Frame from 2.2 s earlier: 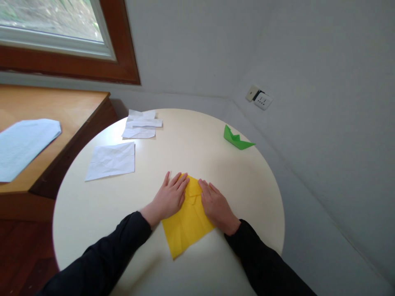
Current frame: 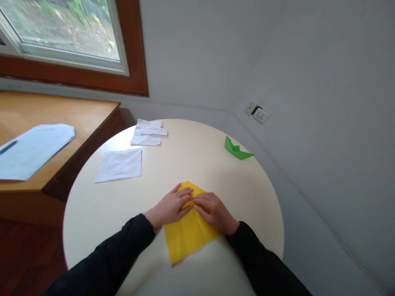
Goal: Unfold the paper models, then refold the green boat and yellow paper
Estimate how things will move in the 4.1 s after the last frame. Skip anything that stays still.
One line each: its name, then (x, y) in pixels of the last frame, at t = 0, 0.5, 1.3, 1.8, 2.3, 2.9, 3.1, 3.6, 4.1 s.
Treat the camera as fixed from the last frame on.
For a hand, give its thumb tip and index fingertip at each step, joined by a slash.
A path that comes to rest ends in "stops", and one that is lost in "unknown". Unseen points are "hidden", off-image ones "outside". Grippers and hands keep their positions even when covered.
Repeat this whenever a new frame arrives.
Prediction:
yellow paper: (190, 222) (190, 222) (190, 221) (189, 221) (188, 219) (190, 217) (193, 216) (197, 204) (197, 203)
left hand: (191, 207)/(195, 201) (191, 206)/(195, 201) (188, 204)/(197, 195) (189, 203)/(196, 197) (190, 202)/(194, 205) (188, 202)/(195, 204) (186, 199)/(193, 199) (180, 193)/(189, 190) (179, 202)/(190, 190)
right hand: (197, 205)/(192, 203) (197, 201)/(196, 203) (196, 201)/(195, 203) (197, 200)/(196, 199) (197, 200)/(193, 195) (199, 199)/(191, 188) (204, 195)/(196, 182) (197, 200)/(186, 192) (202, 198)/(187, 192)

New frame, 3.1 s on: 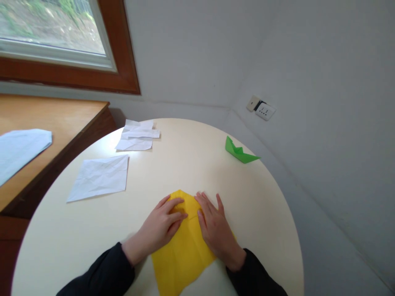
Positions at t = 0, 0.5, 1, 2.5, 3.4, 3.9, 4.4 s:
yellow paper: (187, 242) (193, 224) stops
left hand: (179, 218)/(188, 218) (172, 210)/(183, 205) (171, 222)/(184, 205) (156, 211)/(175, 205) (163, 205)/(167, 190) (164, 206)/(165, 195) (162, 206)/(165, 195)
right hand: (201, 213)/(192, 196) (193, 219)/(180, 208) (199, 216)/(181, 209) stops

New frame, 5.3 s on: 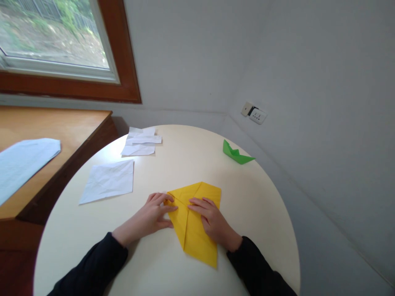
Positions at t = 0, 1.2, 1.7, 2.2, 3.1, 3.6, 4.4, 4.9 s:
yellow paper: (196, 221) (197, 225) (196, 223) (194, 217) (194, 213) (193, 212) (192, 207) (191, 211)
left hand: (173, 224)/(179, 210) (174, 219)/(187, 213) (176, 220)/(185, 217) (175, 219)/(178, 226) (171, 205)/(175, 189) (166, 198)/(168, 191) (185, 203)/(180, 193) (182, 209)/(183, 193)
right hand: (204, 215)/(186, 207) (199, 219)/(183, 215) (204, 213)/(189, 210) (202, 207)/(193, 208) (204, 209)/(199, 193) (205, 209)/(201, 191) (202, 212)/(198, 194) (211, 198)/(204, 191)

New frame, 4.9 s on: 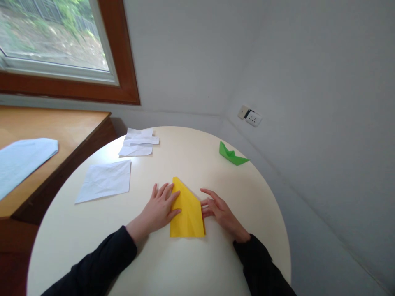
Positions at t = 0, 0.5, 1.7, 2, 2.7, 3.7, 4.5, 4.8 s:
yellow paper: (186, 210) (179, 222) (184, 222) (184, 222) (185, 220) (182, 217) stops
left hand: (178, 208)/(179, 193) (170, 213)/(186, 210) (174, 217)/(186, 210) (169, 215)/(185, 214) (176, 216)/(183, 212) (172, 211)/(166, 215) (171, 208)/(160, 215) (172, 208)/(159, 215)
right hand: (205, 198)/(200, 191) (199, 213)/(191, 209) (196, 211)/(192, 213) (196, 209)/(192, 212) (196, 206)/(194, 209) (195, 204)/(196, 208) stops

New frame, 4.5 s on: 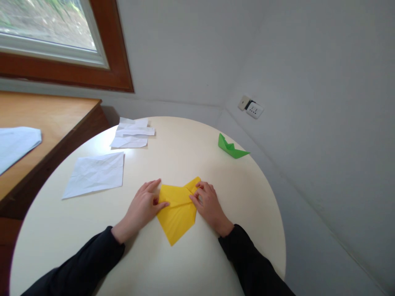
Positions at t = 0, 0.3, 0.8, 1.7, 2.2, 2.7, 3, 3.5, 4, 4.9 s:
yellow paper: (177, 210) (177, 209) (177, 209) (176, 207) (177, 207) (176, 207) (176, 208) (177, 208) (177, 208) (175, 201)
left hand: (168, 202)/(156, 210) (169, 202)/(155, 210) (166, 199)/(169, 198) (191, 223)/(192, 199) (190, 222)/(191, 199) (190, 223)/(191, 200) (185, 222)/(187, 201) (172, 227)/(173, 205) (154, 227)/(157, 204) (183, 192)/(189, 190)
right hand: (192, 195)/(194, 199) (192, 196)/(194, 200) (192, 196)/(194, 200) (194, 196)/(195, 199) (194, 197)/(197, 200) (194, 197)/(197, 198) (194, 196)/(197, 198) (193, 196)/(197, 198) (197, 193)/(198, 198) (204, 196)/(201, 186)

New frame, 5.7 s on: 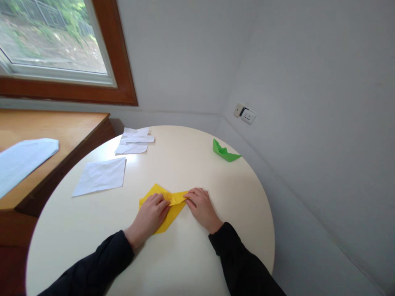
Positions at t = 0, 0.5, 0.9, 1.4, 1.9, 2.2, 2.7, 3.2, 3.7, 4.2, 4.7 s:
left hand: (169, 205)/(171, 207) (168, 200)/(164, 208) (167, 203)/(163, 207) (160, 204)/(165, 203) (161, 199)/(161, 203) (161, 197)/(161, 200) (161, 197)/(161, 197) (175, 207)/(179, 195) (179, 212)/(180, 195) (180, 212)/(179, 195) (176, 213)/(180, 194)
right hand: (187, 199)/(183, 200) (187, 195)/(187, 197) (187, 195)/(188, 196) (187, 201)/(183, 202) (185, 198)/(184, 202) (185, 196)/(187, 198) (184, 194)/(189, 199) (183, 194)/(189, 199) (185, 194)/(192, 199) (193, 192)/(196, 196) (174, 211)/(172, 193)

